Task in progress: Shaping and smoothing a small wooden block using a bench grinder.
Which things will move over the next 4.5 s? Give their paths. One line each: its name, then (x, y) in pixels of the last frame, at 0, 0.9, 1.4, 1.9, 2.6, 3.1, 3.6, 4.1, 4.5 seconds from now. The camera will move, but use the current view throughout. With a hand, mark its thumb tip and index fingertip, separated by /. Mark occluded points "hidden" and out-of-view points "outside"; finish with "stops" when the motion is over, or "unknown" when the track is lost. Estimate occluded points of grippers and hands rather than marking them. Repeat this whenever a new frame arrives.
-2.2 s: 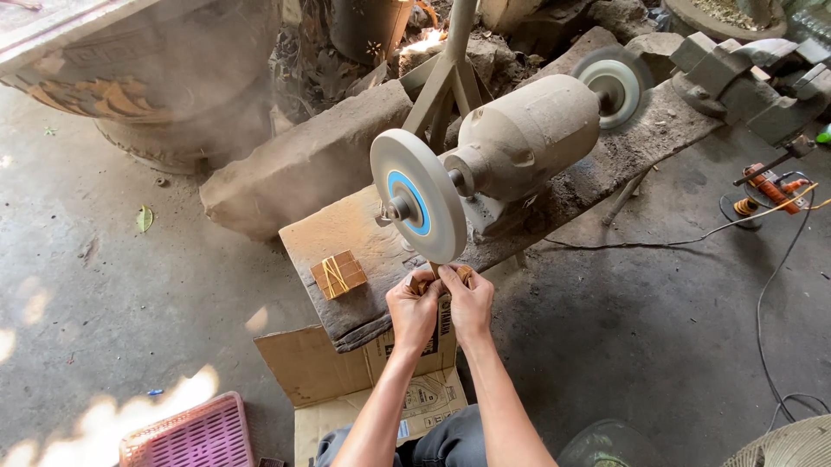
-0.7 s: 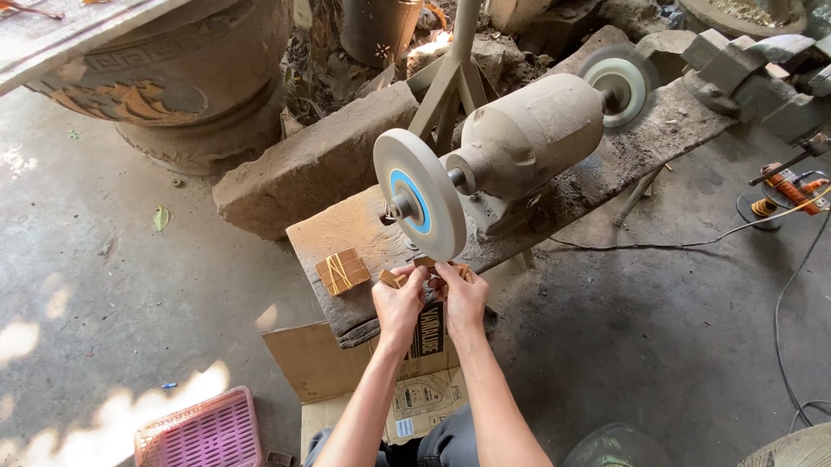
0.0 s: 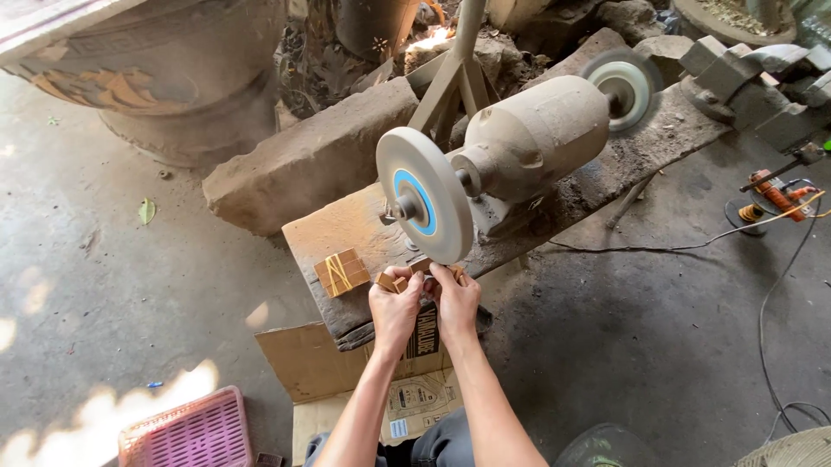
small wooden block: (419, 263) (432, 270) (427, 264) (440, 266) (442, 268) (426, 263) (437, 268) stops
bunch of small wooden pieces: (456, 274) (458, 275) (447, 270) (464, 279) (475, 280) (459, 273) (464, 271) stops
left hand: (420, 275)/(419, 273) (432, 281)/(425, 283) (425, 277)/(418, 279) (442, 285)/(430, 283) (430, 274)/(428, 273) (421, 278)/(413, 267) (435, 272)/(429, 273) stops
right hand: (435, 262)/(436, 269) (437, 277)/(439, 263) (428, 275)/(428, 268) (439, 275)/(442, 270) (443, 273)/(450, 270) (433, 265)/(440, 274) (436, 270)/(437, 267) (437, 270)/(439, 262) (440, 274)/(446, 256)

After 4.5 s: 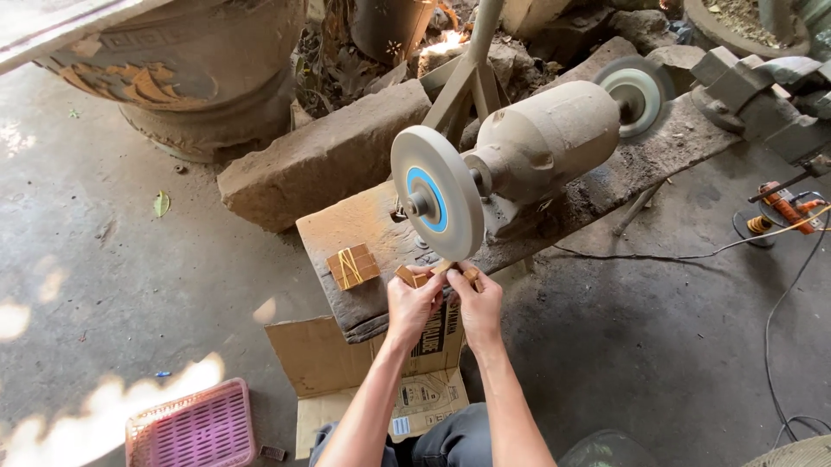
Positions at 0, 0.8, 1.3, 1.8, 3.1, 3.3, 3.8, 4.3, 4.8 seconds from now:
small wooden block: (441, 267) (435, 290) hidden hidden hidden hidden hidden hidden hidden
small wooden block: hidden hidden (421, 285) (428, 281) (427, 278) (427, 278) (429, 278) (421, 280) (404, 287)
bunch of small wooden pieces: (470, 274) (451, 291) (476, 275) (480, 276) (473, 274) (473, 275) (478, 275) (470, 275) (477, 279)
left hand: (443, 273)/(435, 273) (420, 268)/(435, 285) (453, 290)/(450, 282) (459, 280)/(458, 280) (451, 278)/(452, 283) (452, 278)/(452, 283) (455, 276)/(456, 281) (445, 283)/(447, 284) (442, 284)/(430, 272)
right hand: (443, 273)/(450, 256) (431, 299)/(436, 296) (453, 275)/(454, 268) (452, 272)/(454, 270) (444, 267)/(451, 266) (445, 267)/(451, 266) (446, 266)/(454, 265) (439, 269)/(445, 269) (451, 273)/(457, 273)

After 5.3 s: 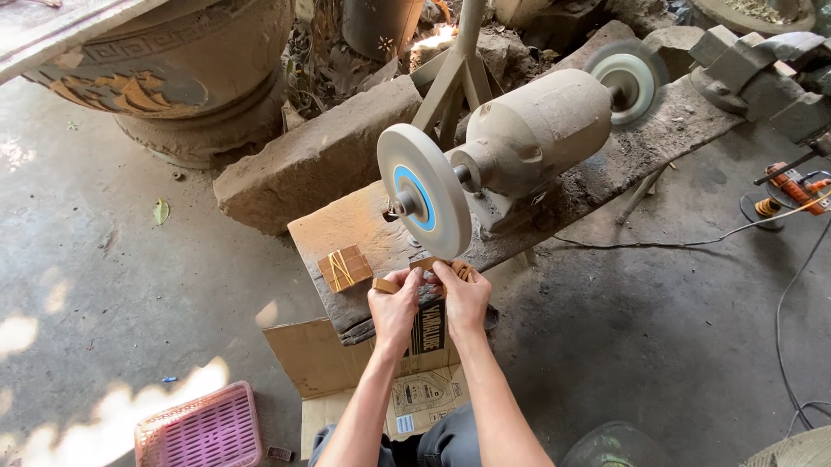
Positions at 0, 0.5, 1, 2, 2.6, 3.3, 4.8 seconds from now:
small wooden block: (423, 263) (448, 262) (423, 264) (441, 263) (435, 267) (432, 275) (427, 261)
small wooden block: (386, 285) (407, 276) (395, 286) (409, 271) (404, 277) (405, 282) (401, 273)
bunch of small wooden pieces: (464, 271) (482, 269) (457, 271) (466, 266) (463, 276) (461, 280) (455, 269)
left hand: (421, 272)/(421, 272) (442, 264)/(442, 268) (421, 276)/(415, 271) (446, 266)/(439, 267) (440, 272)/(433, 273) (429, 280)/(429, 275) (428, 268)/(423, 270)
right hand: (434, 266)/(440, 264) (458, 255)/(464, 255) (431, 263)/(438, 265) (438, 268)/(441, 252) (437, 274)/(440, 262) (440, 283)/(439, 273) (431, 270)/(436, 260)

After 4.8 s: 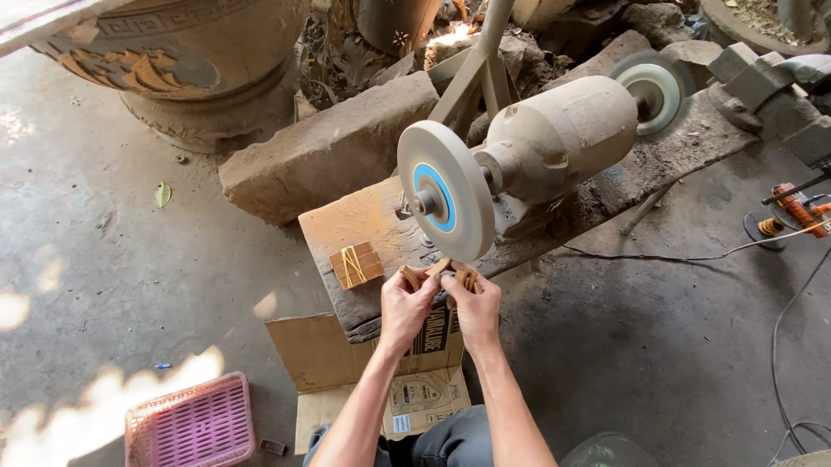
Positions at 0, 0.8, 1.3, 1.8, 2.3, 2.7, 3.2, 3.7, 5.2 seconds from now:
small wooden block: (410, 278) (418, 279) (428, 285) (450, 280) (455, 272) (448, 269) (448, 269) (452, 271) (450, 276)
bunch of small wooden pieces: (466, 278) (480, 285) stops
left hand: (438, 275)/(433, 276) (444, 277)/(437, 279) (441, 292)/(438, 284) (459, 298)/(452, 286) (466, 281)/(462, 281) (457, 281)/(451, 282) (458, 282)/(452, 283) (460, 282)/(455, 283) (452, 295)/(439, 279)
right hand: (442, 278)/(447, 267) (449, 279)/(455, 268) (466, 275)/(472, 277) (453, 287)/(459, 280) (459, 277)/(463, 268) (450, 278)/(456, 268) (449, 277)/(457, 268) (454, 277)/(461, 268) (458, 275)/(463, 274)

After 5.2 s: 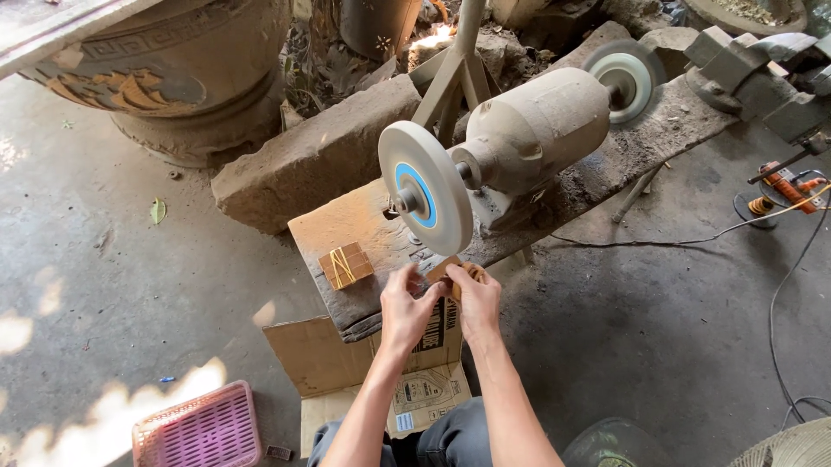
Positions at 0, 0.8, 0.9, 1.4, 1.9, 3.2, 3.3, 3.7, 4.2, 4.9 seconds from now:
small wooden block: (440, 270) (447, 263) (442, 262) (424, 261) (434, 263) (432, 267) (435, 271) (440, 261) (423, 256) (437, 261)
bunch of small wooden pieces: (470, 274) (479, 270) (474, 268) (455, 268) (461, 269) (451, 277) (454, 278) (471, 273) (456, 269) (466, 268)
left hand: (443, 288)/(430, 273) (444, 262)/(446, 263) (439, 264)/(441, 266) (423, 274)/(415, 267) (436, 270)/(430, 269) (433, 293)/(423, 288) (432, 285)/(422, 270) (431, 264)/(430, 262) (424, 261)/(422, 262) (441, 263)/(436, 260)
right hand: (449, 269)/(453, 267) (451, 257)/(459, 255) (448, 257)/(455, 257) (430, 264)/(438, 262) (435, 270)/(436, 262) (432, 280)/(434, 274) (431, 283)/(435, 276) (446, 276)/(453, 267) (429, 258)/(437, 259) (439, 264)/(441, 262)

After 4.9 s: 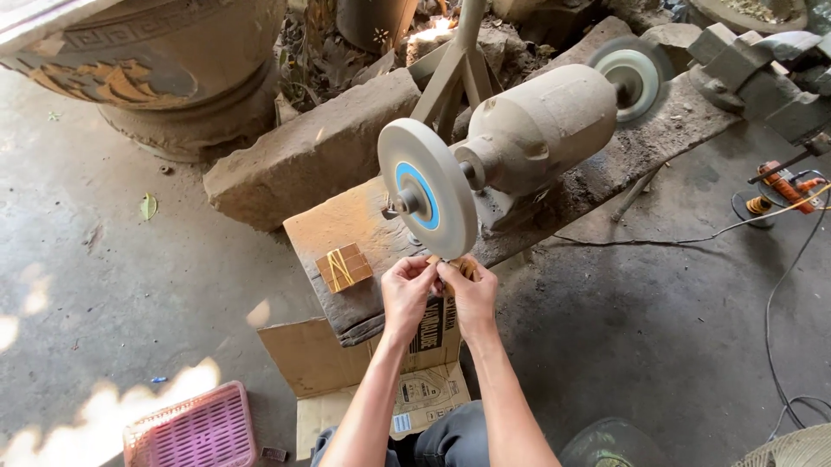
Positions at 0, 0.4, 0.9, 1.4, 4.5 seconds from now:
bunch of small wooden pieces: (465, 269) (457, 274) (460, 273) (459, 273) outside
left hand: (439, 263)/(434, 259) (432, 270)/(426, 266) (432, 272)/(427, 266) (431, 272)/(425, 269) (449, 443)/(448, 417)

